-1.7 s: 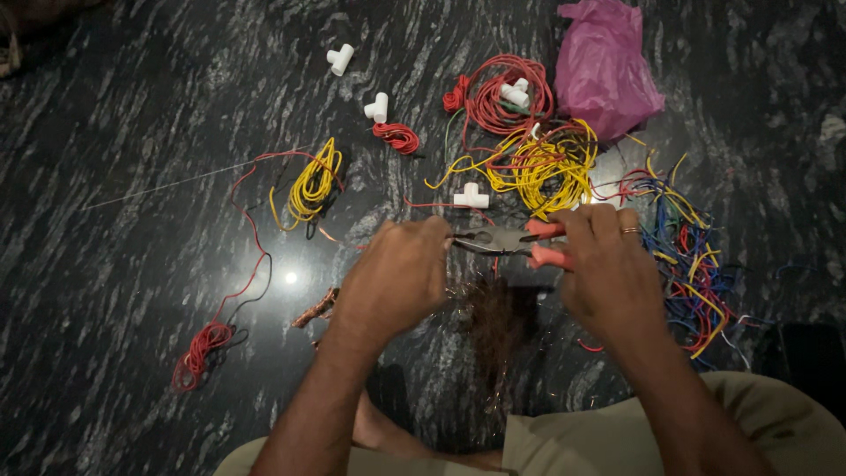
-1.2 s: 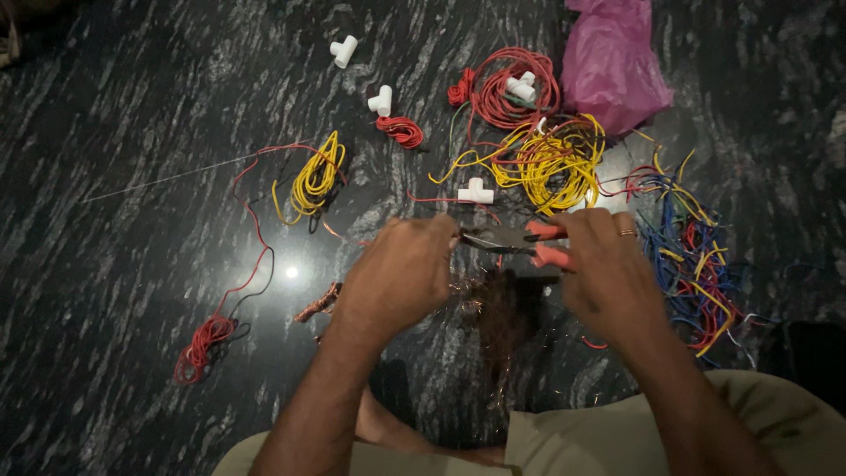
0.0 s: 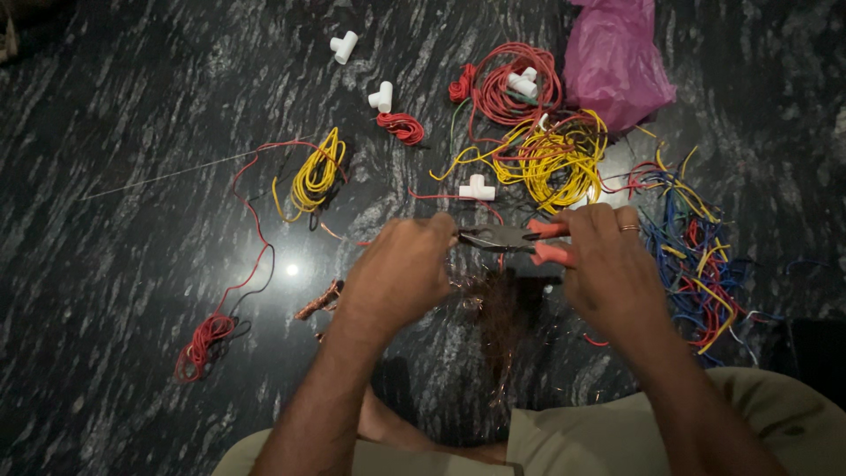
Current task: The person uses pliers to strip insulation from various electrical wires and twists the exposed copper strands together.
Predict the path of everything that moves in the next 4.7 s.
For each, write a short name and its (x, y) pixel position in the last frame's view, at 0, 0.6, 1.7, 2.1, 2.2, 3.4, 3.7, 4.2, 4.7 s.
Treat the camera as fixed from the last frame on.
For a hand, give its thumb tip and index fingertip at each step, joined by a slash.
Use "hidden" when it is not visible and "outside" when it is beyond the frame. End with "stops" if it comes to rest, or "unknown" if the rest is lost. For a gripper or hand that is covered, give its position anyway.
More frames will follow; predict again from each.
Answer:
red-handled pliers: (531, 242) (519, 258) (523, 251) (521, 249) (523, 249) (507, 264) (501, 268) (521, 260) (622, 242)
short red wire with exposed copper strands: (456, 235) (446, 229) (444, 216) (447, 230) (447, 229) (443, 219) (450, 216) (480, 211) (539, 309)
left hand: (442, 248)/(440, 242) (441, 230)/(434, 231) (471, 254)/(426, 227) (472, 273)/(437, 238) (473, 274)/(435, 238) (467, 237)/(429, 238) (470, 229)/(433, 246) (502, 217)/(459, 247) (521, 254)/(490, 277)
right hand: (574, 256)/(564, 220) (538, 286)/(536, 273) (553, 282)/(530, 236) (558, 272)/(537, 227) (558, 272)/(537, 230) (508, 287)/(517, 286) (490, 290)/(498, 312) (519, 277)/(500, 298) (648, 203)/(639, 209)

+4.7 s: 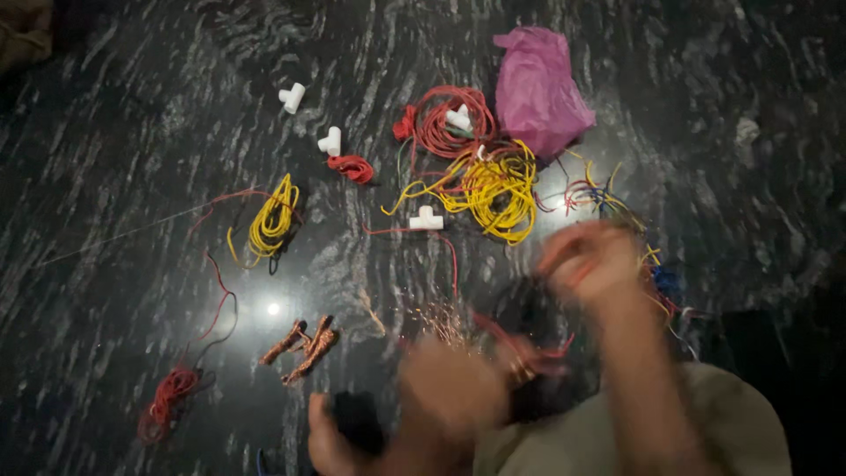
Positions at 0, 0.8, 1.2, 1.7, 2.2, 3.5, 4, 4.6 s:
red-handled pliers: (571, 259) (483, 270) (488, 262) (491, 263) (482, 276) (514, 244) (722, 212) (592, 246)
short red wire with exposed copper strands: (489, 333) (389, 235) (414, 241) (418, 240) (411, 244) (483, 284) (507, 313) (341, 238)
left hand: (468, 282)/(442, 306) (384, 244)/(392, 248) (414, 250)/(412, 254) (417, 252)/(414, 258) (419, 257)/(421, 261) (477, 290)/(463, 324) (485, 303)/(465, 339) (325, 227)/(347, 235)
right hand: (590, 222)/(582, 228) (487, 300)/(478, 259) (500, 288)/(497, 226) (501, 286)/(499, 247) (484, 299)/(488, 271) (497, 269)/(489, 262) (733, 177)/(715, 200) (576, 246)/(573, 245)

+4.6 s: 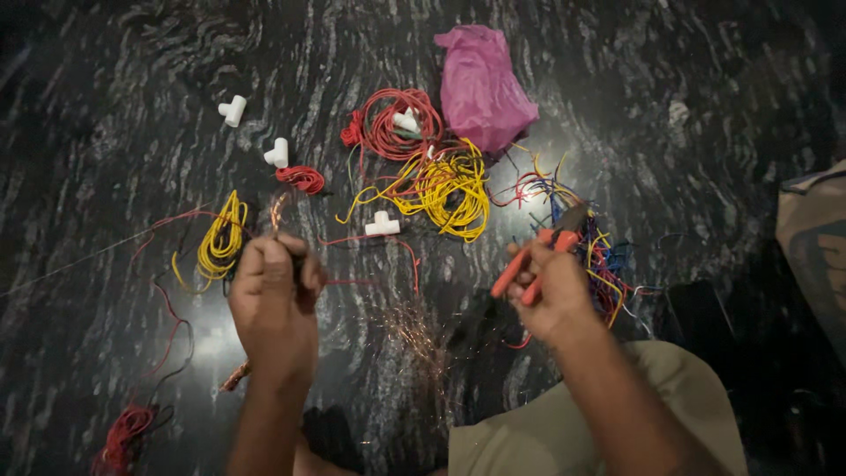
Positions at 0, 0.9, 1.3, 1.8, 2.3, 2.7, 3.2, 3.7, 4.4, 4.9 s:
red-handled pliers: (550, 242) (587, 244) (620, 188) (427, 276) (418, 275) (418, 279) (422, 277) (425, 277) (419, 280) (440, 267)
short red wire with exposed copper strands: (288, 254) (263, 260) (275, 226) (332, 228) (348, 242) (348, 244) (349, 249) (344, 273) (313, 280) (368, 258)
left hand: (269, 245)/(295, 251) (217, 242)/(247, 246) (275, 239)/(301, 232) (330, 253)/(348, 240) (346, 253)/(361, 246) (344, 253)/(362, 247) (345, 253)/(360, 250) (327, 250)/(340, 251) (274, 241)/(292, 246) (360, 267)/(373, 266)
right hand: (535, 243)/(532, 242) (590, 222)/(596, 224) (594, 200)/(580, 189) (442, 311)/(423, 308) (423, 306)/(418, 288) (426, 308)/(423, 294) (429, 305)/(426, 292) (432, 302)/(425, 269) (426, 310)/(421, 286) (442, 298)/(435, 286)

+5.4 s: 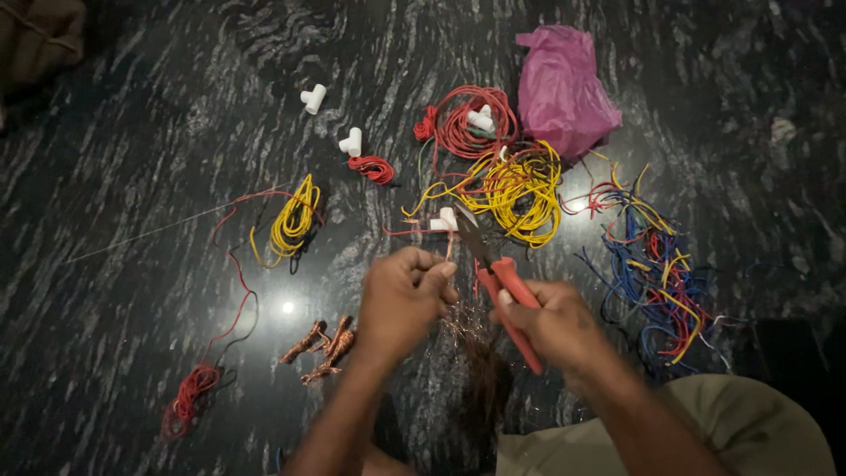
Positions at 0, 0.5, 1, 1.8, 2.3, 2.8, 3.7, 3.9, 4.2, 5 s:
red-handled pliers: (494, 270) (512, 253) (542, 236) (656, 187) (540, 286) (523, 316) (511, 286) (517, 273) (522, 267) (511, 267)
short red wire with exposed copper strands: (449, 259) (471, 281) (485, 292) (368, 248) (339, 234) (345, 212) (446, 271) (459, 269) (460, 282) (482, 285)
left hand: (450, 266)/(449, 273) (471, 279)/(467, 286) (488, 298)/(482, 305) (369, 231)/(374, 234) (336, 207)/(339, 207) (345, 204)/(350, 204) (481, 283)/(451, 274) (484, 284)/(481, 281) (481, 282)/(487, 292) (497, 294)/(502, 312)
right hand: (501, 299)/(490, 301) (518, 274)/(507, 287) (539, 256)/(527, 266) (654, 219)/(629, 207) (549, 310)/(537, 303) (545, 345)/(534, 332) (521, 318)/(507, 309) (524, 306)/(516, 295) (529, 300)/(518, 285) (514, 297)/(502, 294)

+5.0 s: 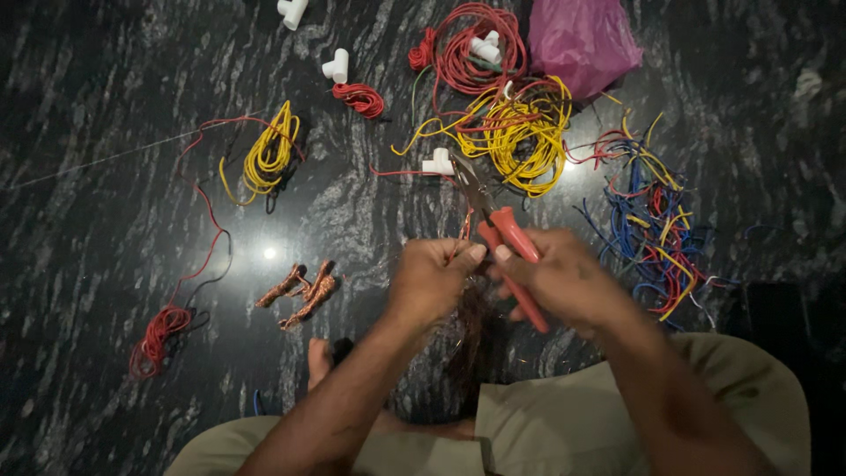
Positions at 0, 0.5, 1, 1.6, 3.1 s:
red-handled pliers: (497, 222) (513, 225) (580, 194) (579, 191) (489, 216)
short red wire with exposed copper strands: (465, 241) (436, 264) (432, 279) (349, 214) (384, 178)
left hand: (481, 250)/(485, 270) (440, 275)/(439, 279) (452, 304)/(432, 283) (365, 217)/(371, 223) (387, 191)/(388, 186)
right hand: (499, 254)/(486, 250) (518, 263)/(509, 255) (582, 231)/(577, 232) (579, 235)/(570, 219) (490, 249)/(476, 235)

